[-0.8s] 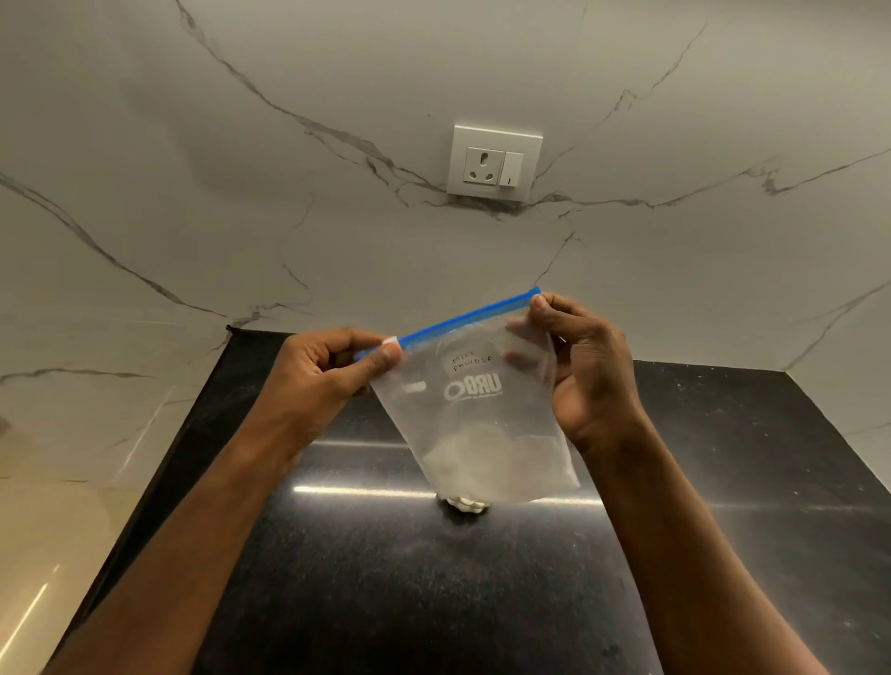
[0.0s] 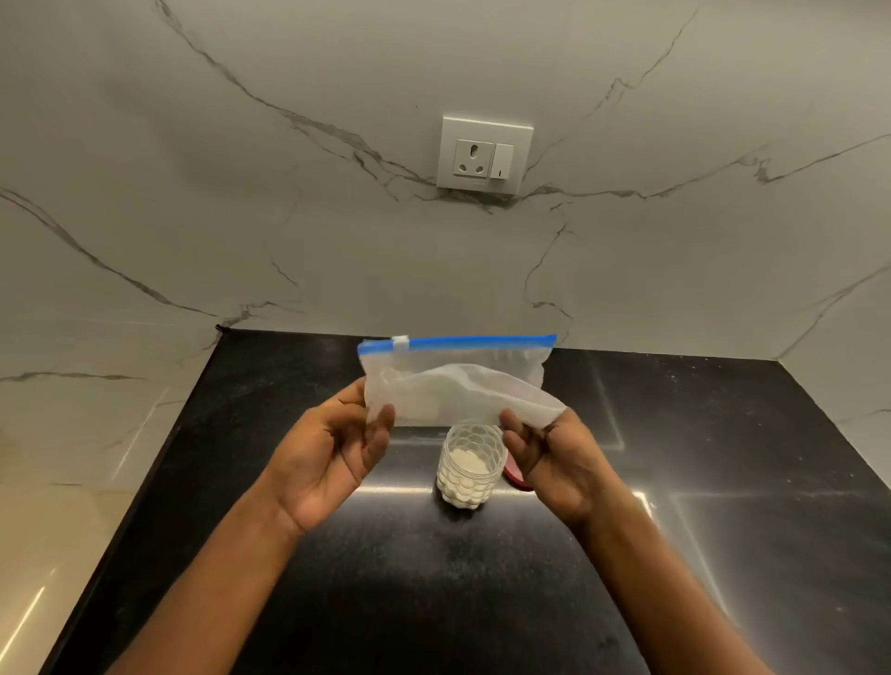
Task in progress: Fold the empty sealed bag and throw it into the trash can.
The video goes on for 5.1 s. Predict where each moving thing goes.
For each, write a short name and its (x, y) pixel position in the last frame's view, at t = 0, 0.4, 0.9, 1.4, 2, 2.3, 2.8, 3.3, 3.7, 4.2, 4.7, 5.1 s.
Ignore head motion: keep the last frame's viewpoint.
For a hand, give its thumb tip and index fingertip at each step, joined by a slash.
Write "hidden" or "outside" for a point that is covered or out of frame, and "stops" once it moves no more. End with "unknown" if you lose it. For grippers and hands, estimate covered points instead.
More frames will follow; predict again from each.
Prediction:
clear zip bag with blue seal: (457, 383) (431, 411) (456, 426) (427, 443) (416, 431) (443, 443) (428, 466) (270, 536) outside outside outside outside
left hand: (377, 413)/(405, 376) (397, 399)/(409, 394) (431, 425)/(440, 416) (404, 390)/(446, 397) (394, 383)/(414, 393) (430, 442)/(437, 415) (415, 464)/(413, 456) (258, 534)/(256, 511) outside outside outside outside
right hand: (514, 406)/(496, 392) (503, 420)/(472, 421) (468, 411)/(487, 392) (430, 454)/(435, 397) (430, 458)/(457, 394) (451, 443)/(438, 421) (455, 467)/(435, 480) (302, 520)/(297, 514) outside/(3, 652) outside outside outside

